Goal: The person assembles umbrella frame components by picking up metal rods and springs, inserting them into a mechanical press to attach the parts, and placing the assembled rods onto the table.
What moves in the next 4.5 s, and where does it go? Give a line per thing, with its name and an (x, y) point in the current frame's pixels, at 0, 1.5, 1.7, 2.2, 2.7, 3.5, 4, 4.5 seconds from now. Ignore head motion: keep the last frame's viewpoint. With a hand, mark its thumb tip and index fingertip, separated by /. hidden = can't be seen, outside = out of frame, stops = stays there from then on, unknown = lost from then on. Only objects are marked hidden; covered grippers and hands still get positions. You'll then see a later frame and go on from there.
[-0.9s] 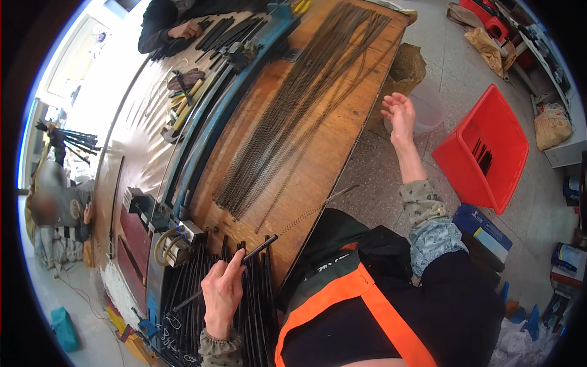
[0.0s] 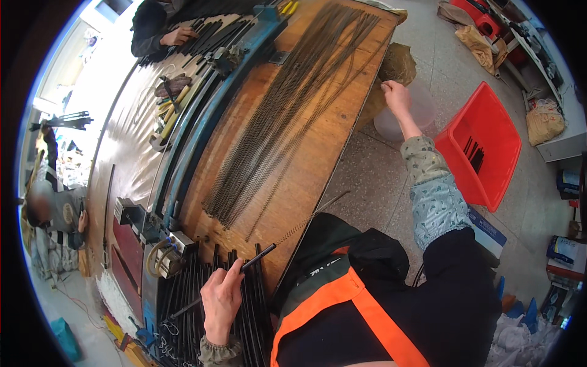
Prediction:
black umbrella shaft rod: (227, 278) (126, 295) (146, 303) (158, 299) (157, 306) (167, 252) (161, 266) (166, 263)
long coil spring: (310, 218) hidden hidden (80, 230) (100, 230) (162, 172) hidden hidden
left hand: (238, 276)/(239, 260) (117, 327)/(109, 322) (130, 330)/(122, 325) (138, 324)/(129, 318) (140, 324)/(131, 318) (150, 242)/(151, 246) stops
right hand: (382, 83)/(385, 82) (137, 184)/(139, 180) (134, 235)/(135, 231) (140, 235)/(139, 231) (147, 200)/(149, 199) (204, 94)/(205, 89) (210, 170)/(197, 167) (196, 198)/(187, 197)

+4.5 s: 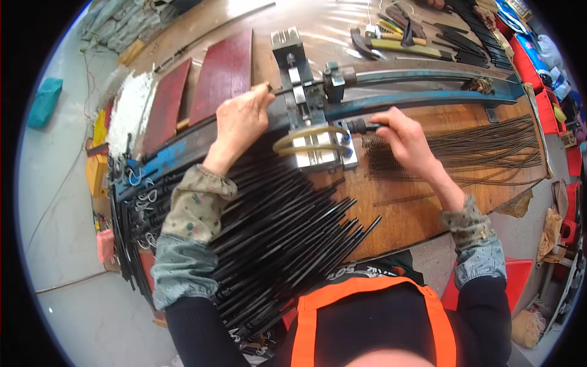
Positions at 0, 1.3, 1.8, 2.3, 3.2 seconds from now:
black umbrella shaft rod: (213, 118) (212, 29) stops
black umbrella shaft rod: hidden (312, 203) (357, 159) (385, 103) (207, 67)
long coil spring: hidden hidden (430, 141) (464, 132) (377, 37)
left hand: (271, 95)/(265, 95) (309, 212)/(320, 193) (343, 167)/(365, 148) (392, 116)/(412, 103) (205, 80)/(206, 63)
right hand: (380, 124)/(374, 114) (379, 182)/(373, 176) (437, 154)/(452, 130) (463, 117)/(475, 99) (427, 97)/(425, 88)

